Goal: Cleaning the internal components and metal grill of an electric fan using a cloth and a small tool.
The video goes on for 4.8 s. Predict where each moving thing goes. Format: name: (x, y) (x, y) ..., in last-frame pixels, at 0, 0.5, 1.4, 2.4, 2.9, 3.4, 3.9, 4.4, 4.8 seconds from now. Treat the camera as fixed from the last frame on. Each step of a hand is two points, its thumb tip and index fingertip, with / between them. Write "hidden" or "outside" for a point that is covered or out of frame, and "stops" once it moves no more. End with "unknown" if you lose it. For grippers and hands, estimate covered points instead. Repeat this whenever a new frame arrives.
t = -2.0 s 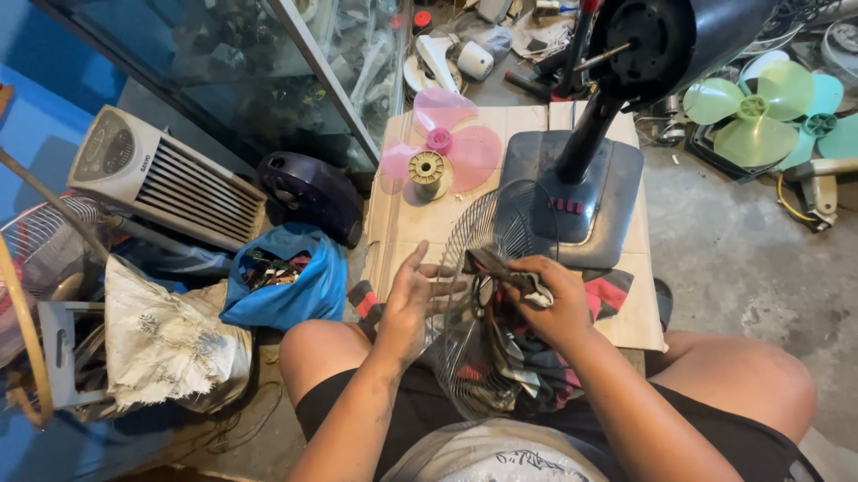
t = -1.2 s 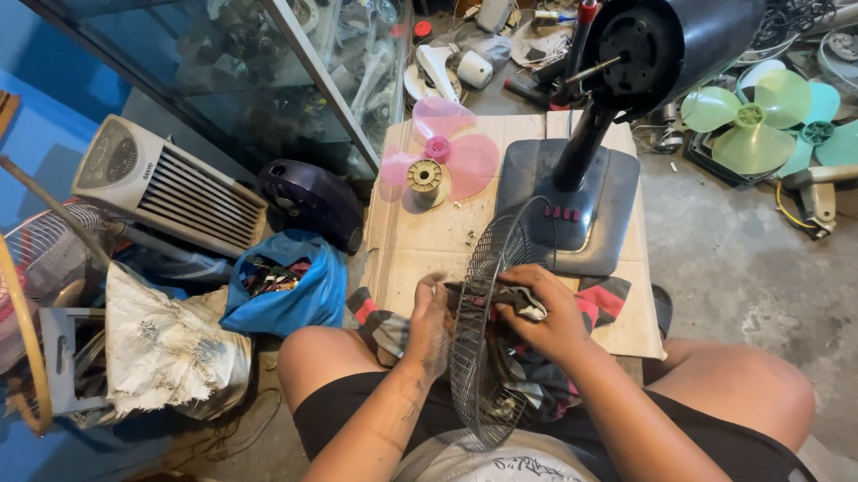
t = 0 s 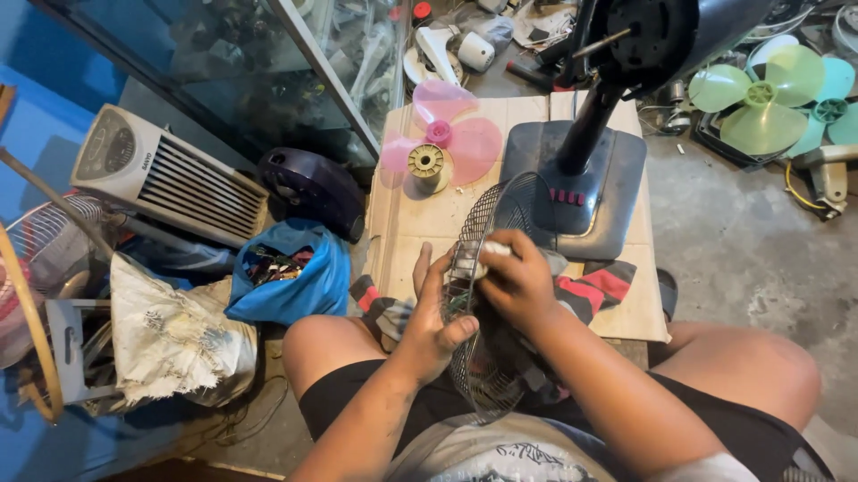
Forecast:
black wire fan grill: (485, 297) (482, 301) (478, 312) (474, 301) (474, 295) (474, 302) (468, 300) (467, 300) (477, 304)
red and gray striped cloth: (520, 335) (514, 337) (520, 347) (513, 339) (514, 315) (511, 327) (523, 322) (512, 322) (519, 326)
left hand: (480, 326)/(458, 248) (479, 332)/(448, 247) (485, 348)/(460, 243) (463, 326)/(447, 236) (474, 326)/(451, 230) (477, 336)/(454, 241) (465, 332)/(445, 238) (467, 330)/(444, 237) (447, 339)/(451, 255)
right hand: (477, 275)/(476, 258) (481, 290)/(472, 263) (482, 283)/(484, 267) (490, 294)/(488, 279) (512, 293)/(522, 266) (483, 297)/(490, 282) (516, 273)/(521, 261) (506, 283)/(510, 267) (504, 304)/(502, 269)

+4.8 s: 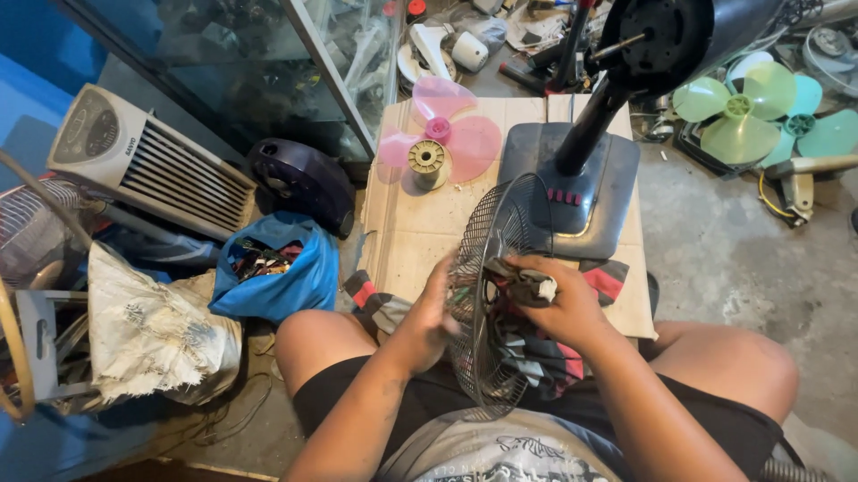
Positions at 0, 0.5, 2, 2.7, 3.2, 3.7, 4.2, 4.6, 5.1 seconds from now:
black wire fan grill: (491, 295) (484, 296) (480, 295) (481, 299) (476, 303) (483, 302) (483, 305) (473, 309) (482, 307)
red and gray striped cloth: (526, 319) (521, 324) (520, 318) (515, 323) (512, 321) (515, 316) (511, 316) (504, 323) (512, 349)
left hand: (465, 327)/(460, 247) (444, 274)/(464, 271) (469, 283)/(467, 265) (466, 274)/(461, 259) (459, 260)/(464, 259) (438, 272)/(444, 272) (444, 278)/(451, 276) (461, 322)/(439, 242) (500, 345)/(471, 249)
right hand: (511, 297)/(509, 262) (512, 308)/(510, 275) (511, 294)/(514, 265) (495, 294)/(497, 264) (493, 297)/(497, 269) (504, 296)/(509, 261) (505, 296)/(514, 260) (511, 291)/(503, 269) (486, 259)/(488, 252)

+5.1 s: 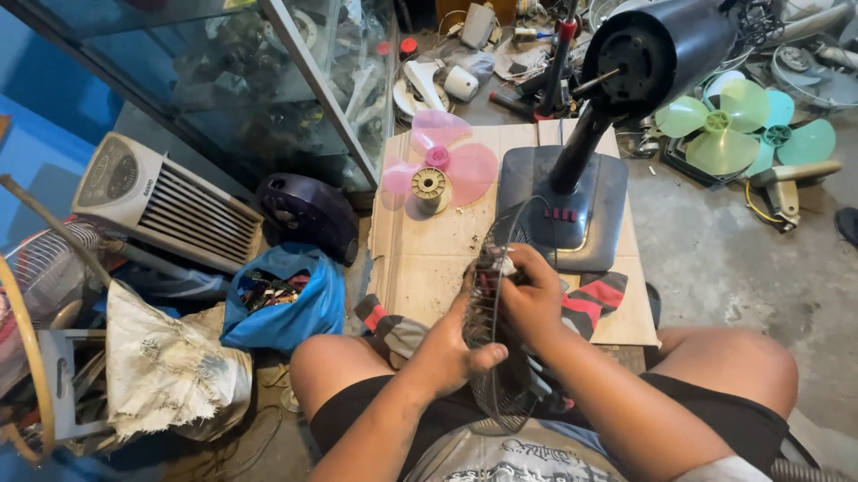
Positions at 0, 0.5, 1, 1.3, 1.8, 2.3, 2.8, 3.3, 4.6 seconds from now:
black wire fan grill: (496, 316) (497, 318) (501, 318) (496, 320) (501, 311) (507, 306) (513, 306) (503, 310) (502, 314)
red and gray striped cloth: (526, 356) (525, 352) (533, 354) (527, 359) (540, 326) (543, 340) (553, 333) (549, 331) (540, 345)
left hand: (516, 349)/(483, 264) (501, 361)/(455, 261) (512, 368)/(466, 261) (495, 365)/(456, 264) (490, 355)/(466, 265) (491, 346)/(488, 290) (463, 281)/(481, 268) (466, 282)/(478, 276) (463, 277)/(475, 276)
right hand: (496, 272)/(498, 266) (505, 294)/(494, 275) (501, 284)/(500, 265) (506, 311)/(497, 280) (563, 303)/(571, 279) (522, 310)/(525, 271) (546, 296)/(537, 265) (540, 300)/(533, 271) (509, 289)/(517, 278)

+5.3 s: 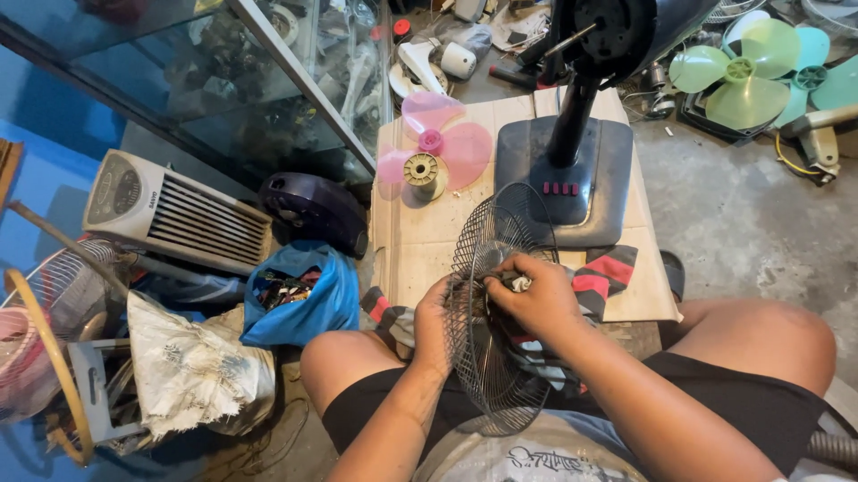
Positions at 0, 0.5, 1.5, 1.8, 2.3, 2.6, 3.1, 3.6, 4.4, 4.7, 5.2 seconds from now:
black wire fan grill: (491, 308) (494, 314) (495, 316) (491, 306) (490, 303) (490, 305) (493, 307) (491, 311) (486, 310) (472, 291) (477, 278)
red and gray striped cloth: (528, 343) (532, 350) (506, 318) (512, 330) (516, 340) (521, 344) (523, 348) (527, 351) (539, 298) (550, 294) (549, 298)
left hand: (452, 284)/(461, 275) (456, 287)/(466, 283) (445, 282)/(446, 269) (482, 335)/(463, 258) (474, 338)/(450, 246) (498, 345)/(474, 253) (491, 347)/(474, 253) (471, 345)/(456, 258) (462, 331)/(439, 269) (474, 369)/(446, 317) (486, 342)/(420, 309)
right hand: (488, 285)/(495, 275) (484, 294)/(489, 277) (512, 320)/(507, 293) (503, 305)/(490, 278) (499, 309)/(483, 280) (489, 284)/(484, 261) (493, 288)/(486, 264) (504, 317)/(493, 291) (478, 318)/(480, 287) (474, 312)/(478, 283) (466, 313)/(468, 284)

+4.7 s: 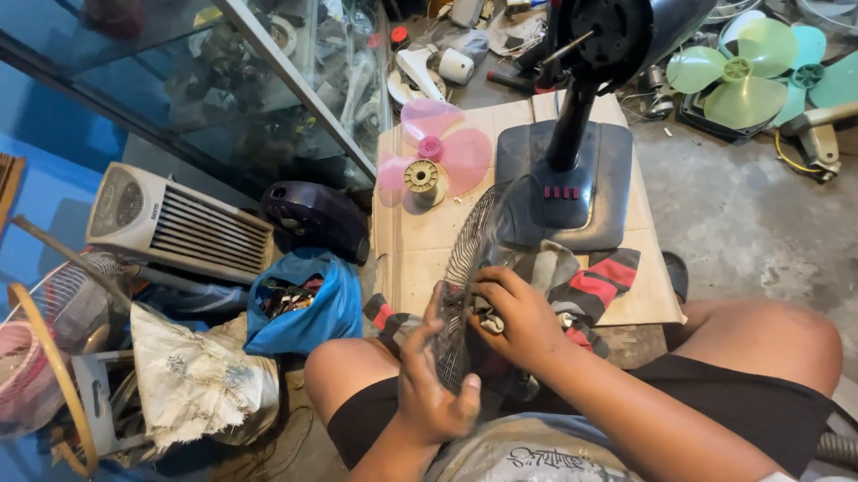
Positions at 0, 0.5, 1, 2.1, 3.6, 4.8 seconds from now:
black wire fan grill: (469, 297) (473, 284) (465, 291) (463, 289) (489, 311) (496, 306)
red and gray striped cloth: (547, 297) (546, 302) (520, 318) (506, 317) (533, 314) (503, 330)
left hand: (473, 375)/(444, 324) (485, 348)/(417, 316) (463, 350)/(423, 283) (459, 348)/(412, 288) (463, 325)/(462, 307) (448, 308)/(448, 291)
right hand: (472, 317)/(475, 289) (465, 319)/(465, 290) (499, 307)/(509, 295) (506, 285)/(515, 273) (484, 337)/(486, 312) (473, 348)/(485, 299)

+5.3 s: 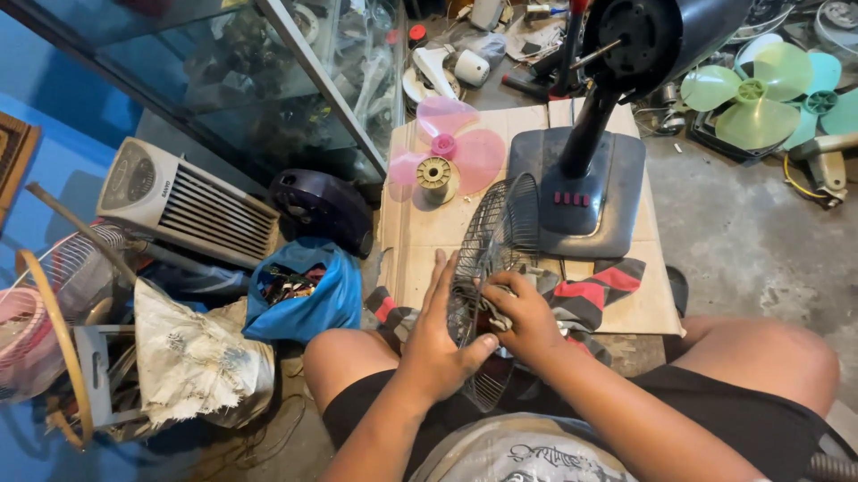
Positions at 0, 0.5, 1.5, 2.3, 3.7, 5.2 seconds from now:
black wire fan grill: (488, 284) (501, 285) (510, 287) (505, 286) (480, 284) (491, 287)
red and gray striped cloth: (516, 319) (534, 318) (528, 318) (527, 331) (511, 327) (522, 331)
left hand: (491, 341)/(455, 255) (514, 340)/(468, 239) (530, 345)/(462, 235) (518, 346)/(462, 235) (491, 335)/(441, 237) (502, 338)/(443, 240)
right hand: (488, 324)/(478, 286) (474, 313)/(475, 291) (486, 292)/(489, 279) (480, 300)/(483, 282) (497, 283)/(498, 274) (484, 277)/(503, 276)

